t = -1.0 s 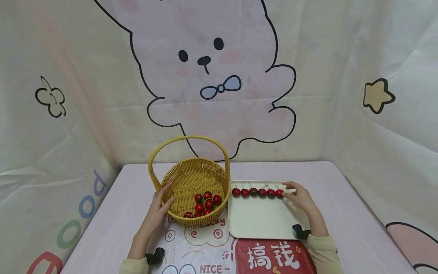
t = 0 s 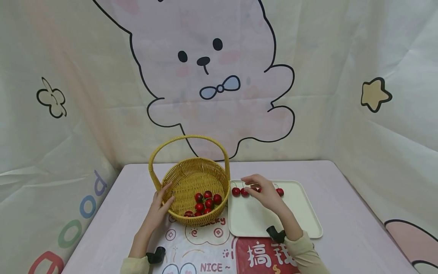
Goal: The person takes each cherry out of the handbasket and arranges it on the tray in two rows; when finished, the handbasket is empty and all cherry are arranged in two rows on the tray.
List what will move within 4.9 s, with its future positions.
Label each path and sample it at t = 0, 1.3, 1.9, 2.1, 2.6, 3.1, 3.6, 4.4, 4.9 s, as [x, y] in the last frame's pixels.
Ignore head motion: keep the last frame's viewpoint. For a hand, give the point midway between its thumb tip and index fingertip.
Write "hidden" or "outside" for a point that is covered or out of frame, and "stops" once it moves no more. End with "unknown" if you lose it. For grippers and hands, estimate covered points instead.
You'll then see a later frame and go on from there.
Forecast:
red cherry: [217, 199] [217, 199] [217, 199] [217, 199] [217, 199] [212, 196] [210, 186] [229, 189] [256, 185]
right hand: [247, 186] [213, 193] [218, 196] [220, 198] [220, 200] [215, 197] [212, 189] [233, 191] [261, 188]

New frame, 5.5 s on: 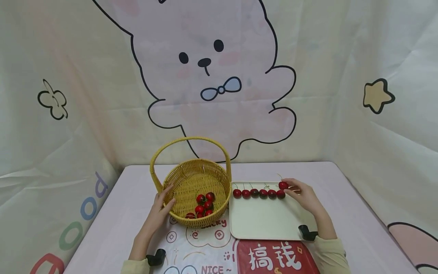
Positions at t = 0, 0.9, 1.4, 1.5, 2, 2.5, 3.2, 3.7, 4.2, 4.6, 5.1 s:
red cherry: [283, 186] [291, 194] stops
right hand: [287, 187] [296, 196] [295, 195] [294, 195] [296, 195] [295, 195] [289, 186] [248, 193] [216, 201] [199, 208] [192, 214]

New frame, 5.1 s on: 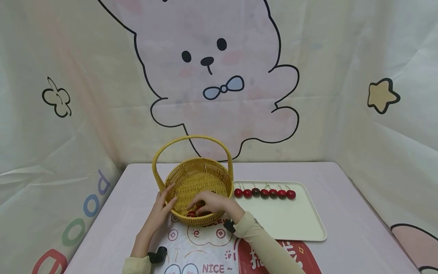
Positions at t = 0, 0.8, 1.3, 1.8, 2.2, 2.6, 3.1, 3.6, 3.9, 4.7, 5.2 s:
red cherry: [192, 214] [191, 213] [189, 201] [196, 197] [212, 193] [226, 193] [238, 194] [241, 201] [239, 207] stops
right hand: [193, 213] [191, 214] [190, 203] [197, 200] [214, 196] [229, 195] [241, 196] [244, 204] [244, 210] stops

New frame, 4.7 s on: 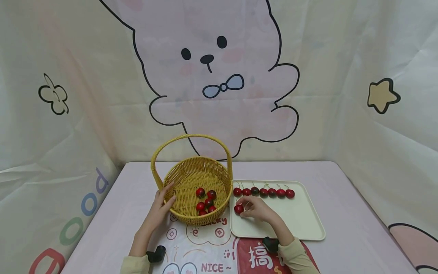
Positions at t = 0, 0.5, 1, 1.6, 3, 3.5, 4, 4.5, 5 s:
right hand: [242, 212] [243, 211] [240, 202] [224, 199] [203, 191] [202, 192] [200, 191] [201, 189] [205, 192]

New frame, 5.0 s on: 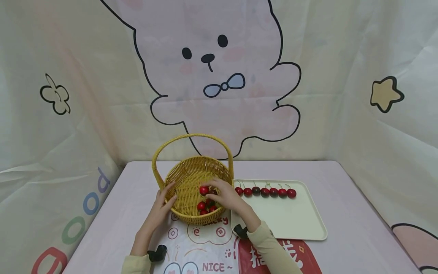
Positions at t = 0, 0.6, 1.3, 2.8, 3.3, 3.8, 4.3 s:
red cherry: [204, 190] [214, 195] [232, 194] [251, 207] stops
right hand: [206, 192] [216, 196] [234, 197] [254, 210] [253, 211] [253, 210] [254, 203]

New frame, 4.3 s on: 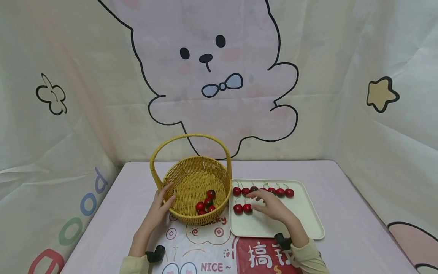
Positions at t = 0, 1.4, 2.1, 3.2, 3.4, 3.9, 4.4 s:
red cherry: [200, 206] [200, 206] [199, 206] [199, 194] [201, 193] [211, 189] [227, 188]
right hand: [252, 203] [204, 205] [199, 208] [198, 197] [200, 196] [212, 191] [229, 190]

